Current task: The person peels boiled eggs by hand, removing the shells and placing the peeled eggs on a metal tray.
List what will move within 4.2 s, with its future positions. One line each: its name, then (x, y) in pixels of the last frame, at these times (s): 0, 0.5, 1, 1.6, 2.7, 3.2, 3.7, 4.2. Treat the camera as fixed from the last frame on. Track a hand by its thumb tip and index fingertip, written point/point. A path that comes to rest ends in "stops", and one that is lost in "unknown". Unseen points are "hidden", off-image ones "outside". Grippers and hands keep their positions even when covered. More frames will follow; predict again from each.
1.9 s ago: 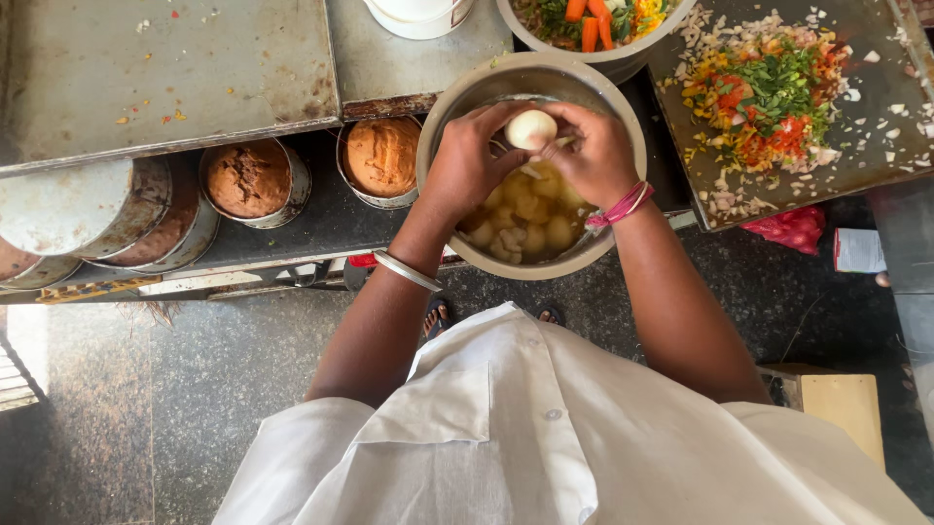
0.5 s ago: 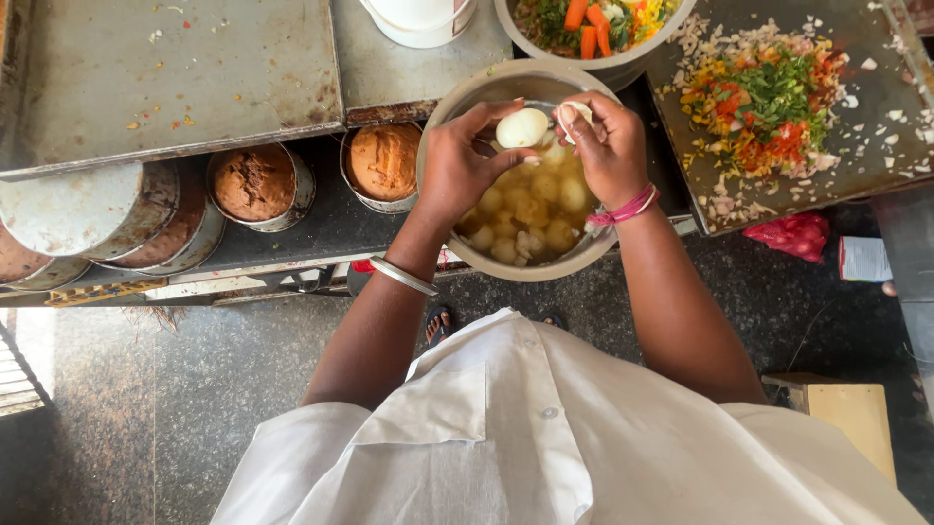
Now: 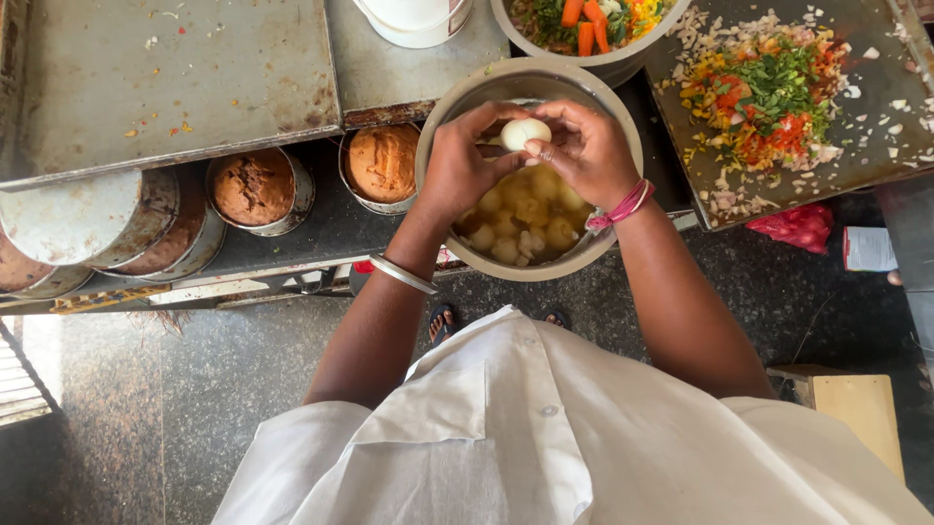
white boiled egg: (525, 134) (528, 135) (532, 135) (509, 155) (523, 140) (517, 176) hidden hidden
left hand: (528, 159)/(520, 113) (525, 159)/(532, 112) (520, 146)/(521, 115) (512, 172)/(517, 139) (539, 164)/(523, 119) (518, 200)/(526, 175) (520, 144)/(511, 136) (506, 177)/(524, 149)
right hand: (532, 146)/(533, 116) (534, 147)/(535, 115) (548, 135)/(543, 113) (526, 215)/(546, 181) (554, 131)/(541, 112) (540, 133)/(540, 117) (543, 161)/(525, 130) (565, 203)/(564, 194)

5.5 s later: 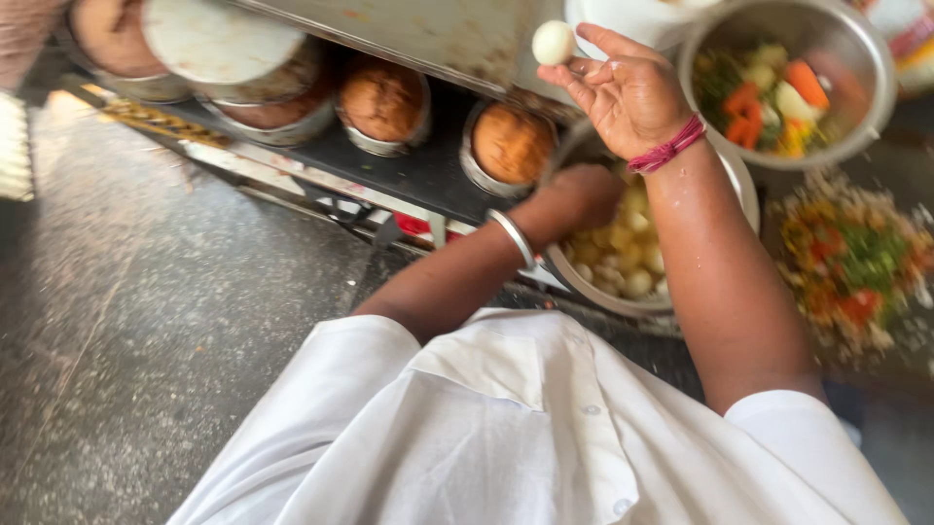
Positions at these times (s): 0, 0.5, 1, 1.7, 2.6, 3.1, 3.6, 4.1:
left hand: (604, 211)/(600, 208) (606, 206)/(606, 202) (612, 199)/(620, 185) (616, 186)/(624, 169) (614, 194)/(625, 179) (618, 191)/(627, 174) (624, 195)/(632, 178) (624, 190)/(641, 161)
right hand: (597, 73)/(578, 30) (662, 143)/(653, 133) (655, 234)/(639, 207) (640, 229)/(670, 218) (602, 284)/(586, 246) (609, 263)/(623, 226) (650, 241)/(661, 191) (662, 216)/(660, 202)

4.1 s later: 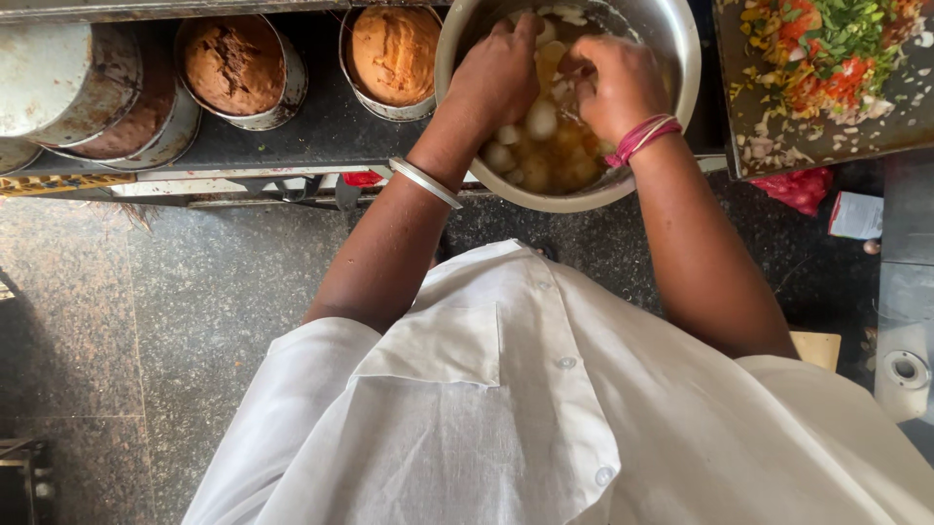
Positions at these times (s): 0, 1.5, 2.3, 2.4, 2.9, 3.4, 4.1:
white boiled egg: hidden (561, 88) (560, 29) (562, 29) (552, 41) (550, 50) hidden
left hand: (526, 64)/(532, 19) (532, 71)/(546, 35) (569, 47)/outside (567, 44)/outside (561, 75)/(560, 12) (547, 74)/(550, 14) (514, 13)/outside
right hand: (575, 79)/(567, 63) (546, 88)/(574, 71) (592, 56)/(596, 21) (580, 42)/(593, 19) (586, 27)/(586, 20) (585, 103)/(583, 42) (547, 176)/(546, 159)

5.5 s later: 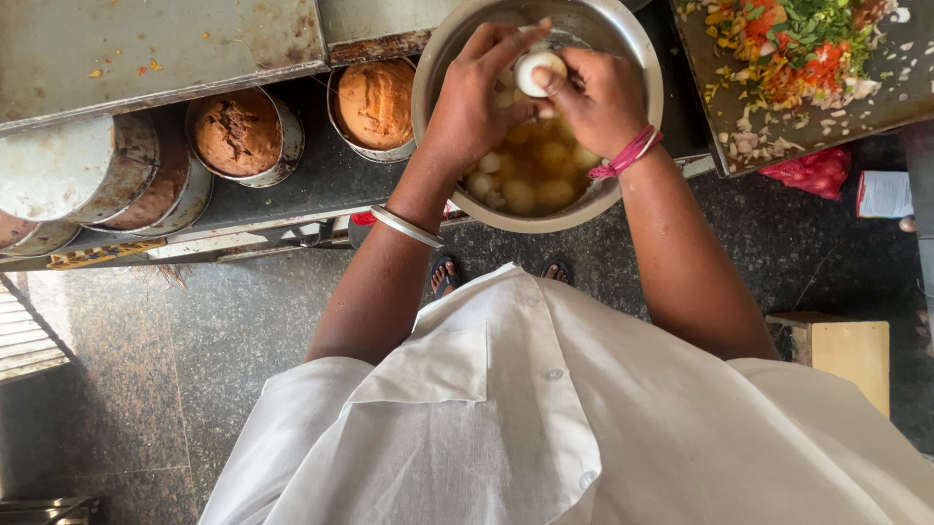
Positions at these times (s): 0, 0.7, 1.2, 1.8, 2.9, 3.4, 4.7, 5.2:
left hand: (543, 107)/(544, 35) (542, 110)/(554, 33) (545, 121)/(546, 41) (547, 112)/(539, 36) (550, 127)/(557, 53) (536, 113)/(533, 29) (541, 121)/(537, 34) (540, 111)/(537, 42)
right hand: (532, 75)/(540, 70) (528, 81)/(537, 75) (534, 72)/(537, 70) (532, 76)/(543, 80) (529, 80)/(540, 84) (517, 105)/(535, 66) (528, 78)/(539, 75) (535, 84)/(540, 50)

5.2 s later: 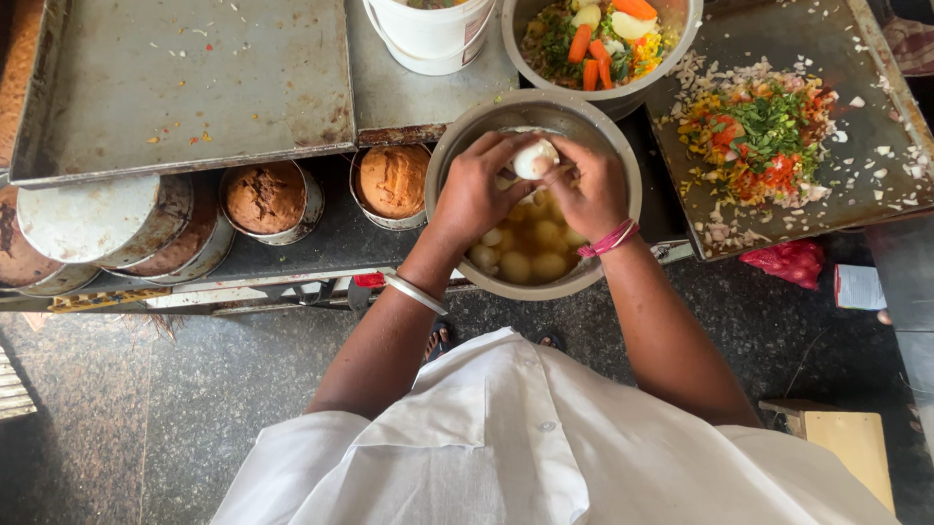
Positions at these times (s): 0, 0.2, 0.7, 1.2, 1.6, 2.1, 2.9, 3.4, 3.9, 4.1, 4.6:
white boiled egg: (534, 157) (535, 161) (523, 154) (511, 146) (511, 170) (520, 165) (516, 162) (512, 155) stops
left hand: (539, 187)/(537, 132) (538, 190)/(534, 136) (534, 179)/(513, 139) (521, 163)/(503, 123) (526, 169)/(526, 149) (509, 147)/(525, 137) (519, 164)/(529, 140) (515, 150)/(528, 133) (516, 153)/(528, 138) (517, 154)/(529, 140) (515, 222)/(530, 201)
right hand: (535, 165)/(540, 137) (544, 150)/(549, 138) (562, 151)/(567, 149) (560, 160)/(550, 131) (548, 158)/(538, 146) (517, 183)/(520, 143) (560, 145)/(550, 131) (568, 148)/(560, 134) (559, 153)/(550, 142) (554, 160)/(546, 152) (543, 173)/(539, 148)

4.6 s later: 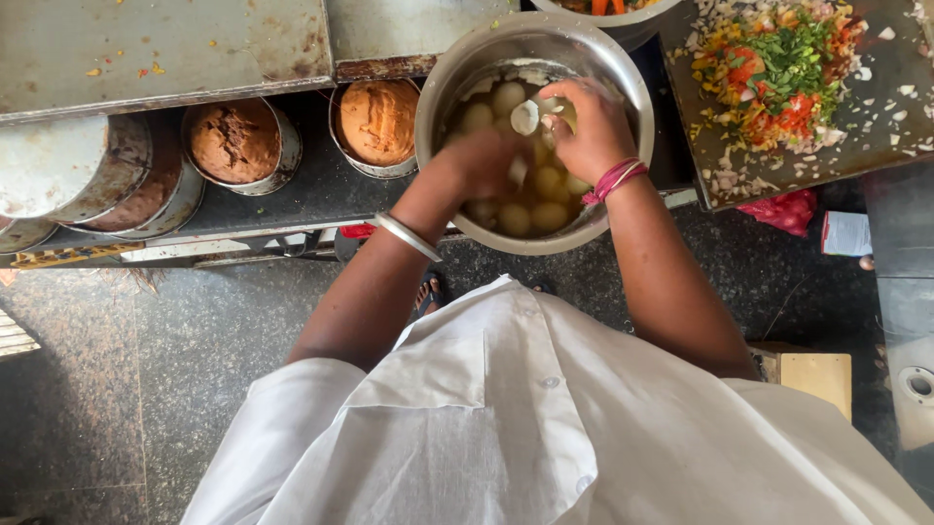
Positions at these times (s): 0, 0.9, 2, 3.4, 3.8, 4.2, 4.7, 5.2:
white boiled egg: (515, 106) (505, 108) (508, 100) (244, 32) (238, 48) stops
white boiled egg: hidden hidden hidden hidden hidden hidden (516, 193) (510, 158)
left hand: (516, 178)/(532, 155) (521, 112)/(519, 85) (515, 93)/(517, 78) (272, 45)/(238, 8) (388, 32)/(358, 61) (512, 121)/(508, 119) (516, 61)/(515, 47) (520, 53)/(521, 40)
right hand: (547, 123)/(544, 95) (548, 200)/(518, 188) (545, 116)/(543, 104) (525, 176)/(525, 142) (546, 130)/(540, 121) (555, 199)/(544, 188) (512, 204)/(516, 186) (517, 168)/(522, 172)

